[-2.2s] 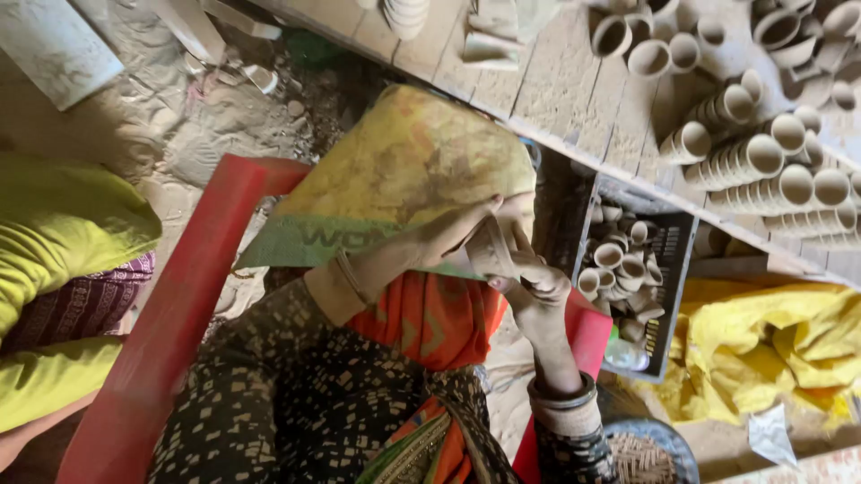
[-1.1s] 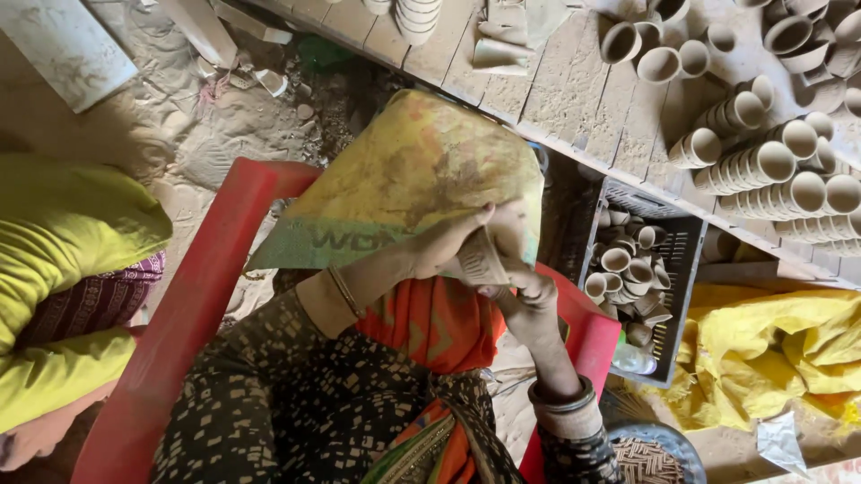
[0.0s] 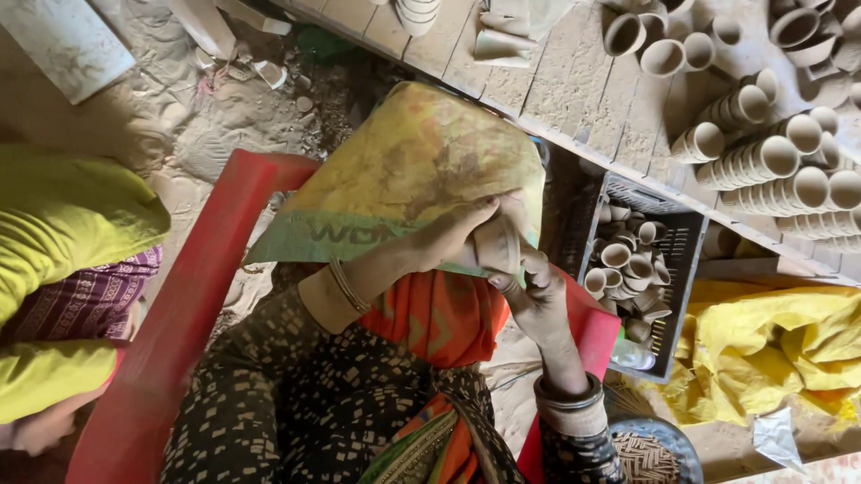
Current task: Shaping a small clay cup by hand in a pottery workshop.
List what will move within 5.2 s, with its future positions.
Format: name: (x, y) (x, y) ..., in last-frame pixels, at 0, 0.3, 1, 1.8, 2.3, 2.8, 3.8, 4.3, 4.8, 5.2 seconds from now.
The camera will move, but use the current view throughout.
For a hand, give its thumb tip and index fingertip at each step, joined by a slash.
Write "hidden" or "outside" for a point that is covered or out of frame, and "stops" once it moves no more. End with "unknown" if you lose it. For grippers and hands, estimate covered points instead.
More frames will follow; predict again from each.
small clay cup: (495, 246) (496, 249) (498, 254) (505, 233) (504, 225) (533, 257) (535, 259) (568, 270) (551, 263) (584, 272)
piece of sandpaper: (509, 211) (472, 219) (505, 218) (471, 224) (470, 232) (509, 247) (497, 229) (538, 263) (535, 241) (541, 247)
left hand: (497, 203)/(521, 196) (525, 273)/(550, 236) (520, 213)/(529, 199) (462, 197)/(494, 185) (466, 201)/(489, 181) (494, 250)/(519, 221) (502, 285)/(539, 271) (549, 291)/(567, 277) (539, 295)/(566, 288) (518, 248)/(541, 231)
right hand: (493, 278)/(505, 263) (497, 278)/(498, 286) (492, 276)/(496, 267) (518, 259)/(530, 226) (526, 239)/(518, 220) (567, 236)/(533, 225) (563, 238)/(537, 231) (592, 268)/(573, 235) (582, 240)/(553, 240) (564, 266)/(592, 245)

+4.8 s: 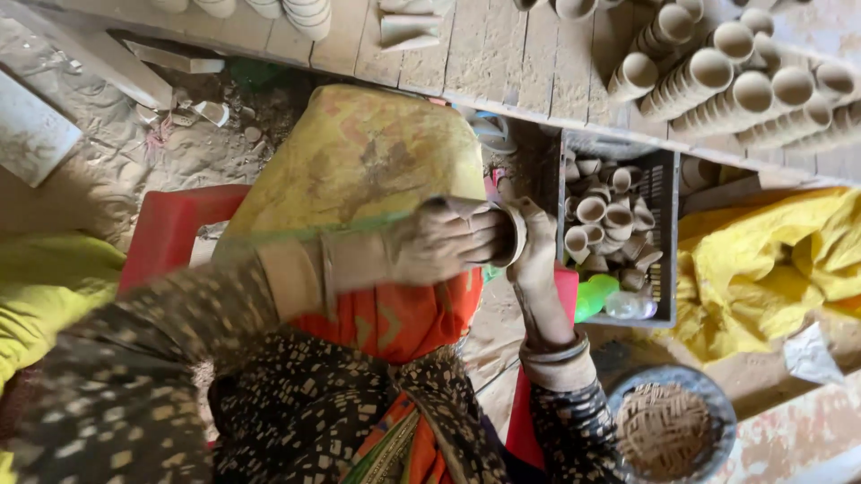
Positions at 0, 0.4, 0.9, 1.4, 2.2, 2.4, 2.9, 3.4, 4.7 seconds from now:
small clay cup: (506, 234) (540, 236) (527, 240) (512, 232) (489, 241) (501, 231) (520, 230) (504, 235) (491, 238)
piece of sandpaper: (470, 215) (477, 220) (486, 222) (482, 235) (459, 210) (466, 217) (423, 208) (458, 222) (458, 222)
left hand: (487, 268)/(510, 255) (453, 226)/(475, 204) (488, 276)/(519, 255) (486, 255)/(494, 258) (451, 249)/(471, 233) (486, 258)/(495, 242) (411, 230)/(431, 199) (478, 272)/(502, 240) (469, 257)/(490, 241)
right hand: (530, 204)/(501, 211) (516, 234)/(544, 207) (539, 205)/(509, 204) (533, 224)/(510, 200) (481, 223)/(487, 207) (503, 213)/(498, 206) (550, 199)/(501, 201) (521, 212)/(488, 206) (512, 207)/(492, 211)

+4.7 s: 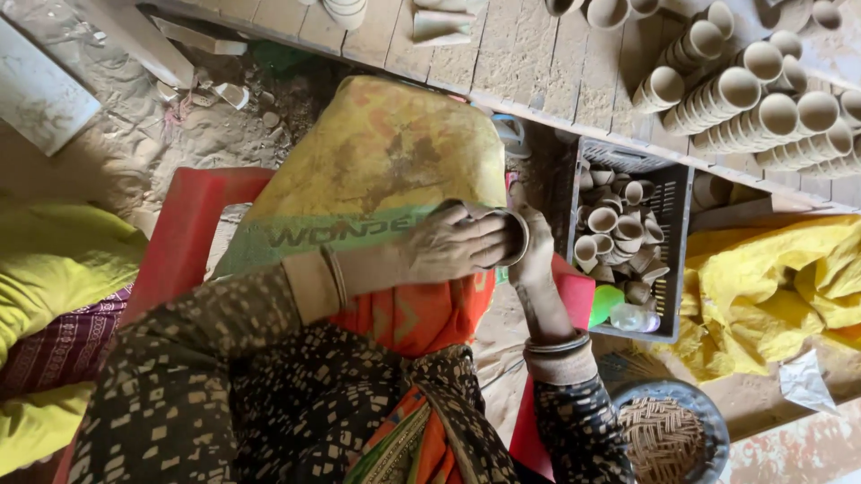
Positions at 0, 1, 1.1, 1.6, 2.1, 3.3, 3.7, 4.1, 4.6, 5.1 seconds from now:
piece of sandpaper: (479, 221) (496, 234) (487, 249) (490, 240) (489, 241) (482, 227) (489, 232) (494, 246) (481, 233) (484, 232)
left hand: (486, 257)/(510, 242) (484, 279)/(516, 266) (479, 281)/(516, 277) (497, 281)/(514, 269) (495, 273)/(508, 271) (492, 271)/(499, 259) (493, 265)/(510, 267) (495, 280)/(516, 271) (492, 274)/(505, 271) (477, 261)/(498, 264)
right hand: (531, 209)/(510, 212) (519, 227)/(513, 219) (500, 246)/(505, 228) (512, 229)/(511, 218) (518, 233)/(515, 216) (516, 218)/(510, 212) (534, 214)/(503, 214) (503, 239)/(501, 225) (514, 223)/(508, 214) (503, 237)/(510, 211)

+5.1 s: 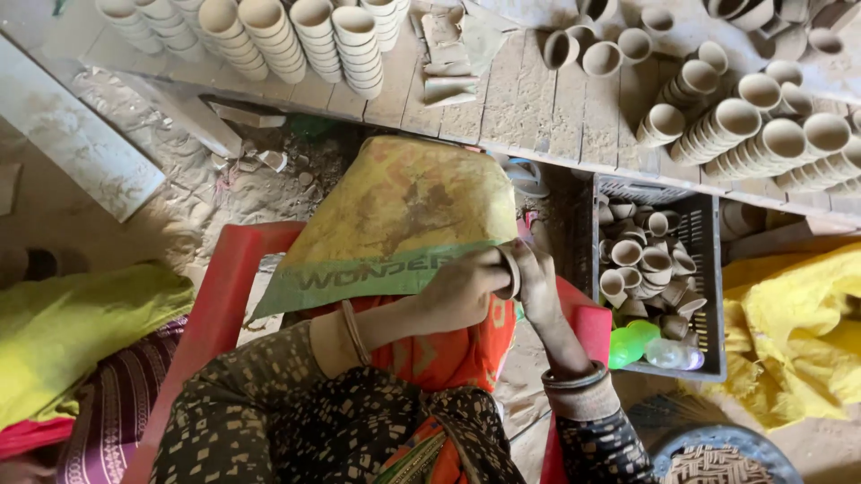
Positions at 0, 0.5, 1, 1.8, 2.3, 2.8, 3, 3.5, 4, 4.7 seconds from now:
small clay cup: (507, 272) (511, 273) (521, 283) (555, 242) (526, 238) (489, 241) (523, 232) (485, 242) (541, 254) (540, 248)
piece of sandpaper: (490, 259) (468, 246) (504, 276) (472, 256) (457, 225) (450, 231) (436, 228) (458, 248) (432, 231) (449, 230)
left hand: (486, 288)/(506, 289) (492, 289)/(496, 273) (499, 310)/(510, 312) (482, 263)/(495, 240) (449, 210)/(474, 195) (441, 215)/(457, 202) (421, 213)/(445, 213) (445, 222)/(459, 214) (411, 210)/(430, 200) (443, 237)/(451, 202)
right hand: (513, 265)/(518, 240) (522, 255)/(508, 251) (541, 271)/(521, 255) (592, 224)/(551, 220) (513, 244)/(530, 220) (490, 253)/(502, 231) (496, 248)/(510, 223) (486, 256)/(486, 246) (529, 234)/(516, 229) (566, 219)/(520, 220)

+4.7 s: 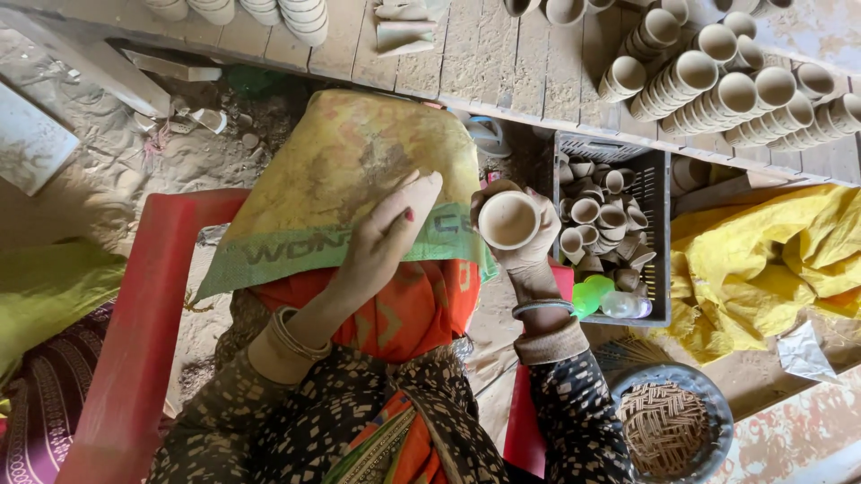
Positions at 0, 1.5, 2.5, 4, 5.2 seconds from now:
small clay cup: (510, 221) hidden hidden (508, 241) hidden
piece of sandpaper: (417, 206) (463, 213) (464, 220) (442, 175) (466, 228)
left hand: (411, 214)/(417, 175) (525, 276)/(547, 227) (529, 290)/(550, 243) (445, 187)/(459, 149) (503, 294)/(525, 254)
right hand: (536, 190)/(490, 192) (499, 222)/(485, 210) (431, 228)/(448, 176) (491, 256)/(517, 223) (478, 239)/(491, 212)

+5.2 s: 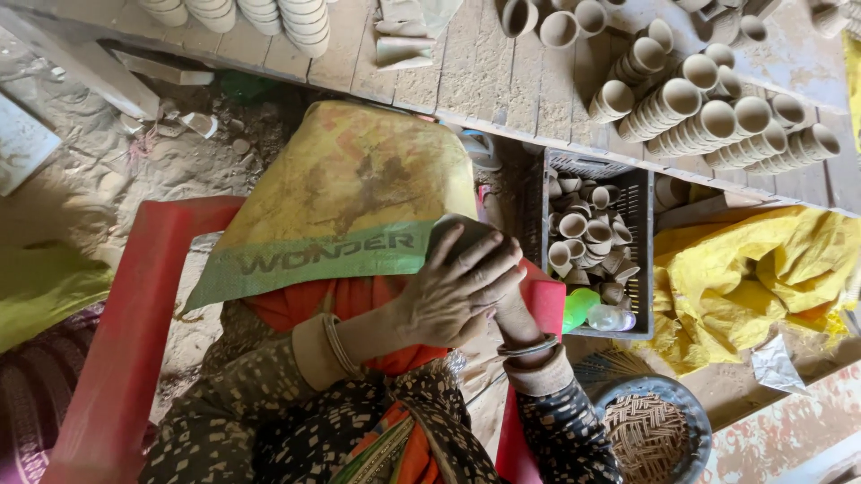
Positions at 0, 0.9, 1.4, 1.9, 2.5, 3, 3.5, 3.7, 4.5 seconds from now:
small clay cup: hidden hidden (481, 260) (486, 256) (490, 246) (496, 251) (469, 268) (470, 266) hidden
piece of sandpaper: (460, 237) (467, 229) (419, 197) (451, 195) (446, 198) (425, 215) (438, 211) (430, 211) (455, 198)
left hand: (495, 303)/(518, 263) (494, 281)/(516, 244) (432, 223)/(442, 171) (491, 253)/(507, 214) (478, 242)/(493, 215) (415, 225)/(437, 182) (441, 245)/(459, 190) (443, 247)/(457, 188) (482, 238)/(494, 182)
right hand: (468, 247)/(482, 220) (462, 277)/(496, 234) (500, 241)/(465, 234) (482, 247)/(494, 236) (471, 252)/(487, 231) (527, 225)/(490, 214) (492, 230)/(455, 234) (492, 226)/(454, 234) (467, 262)/(467, 245)

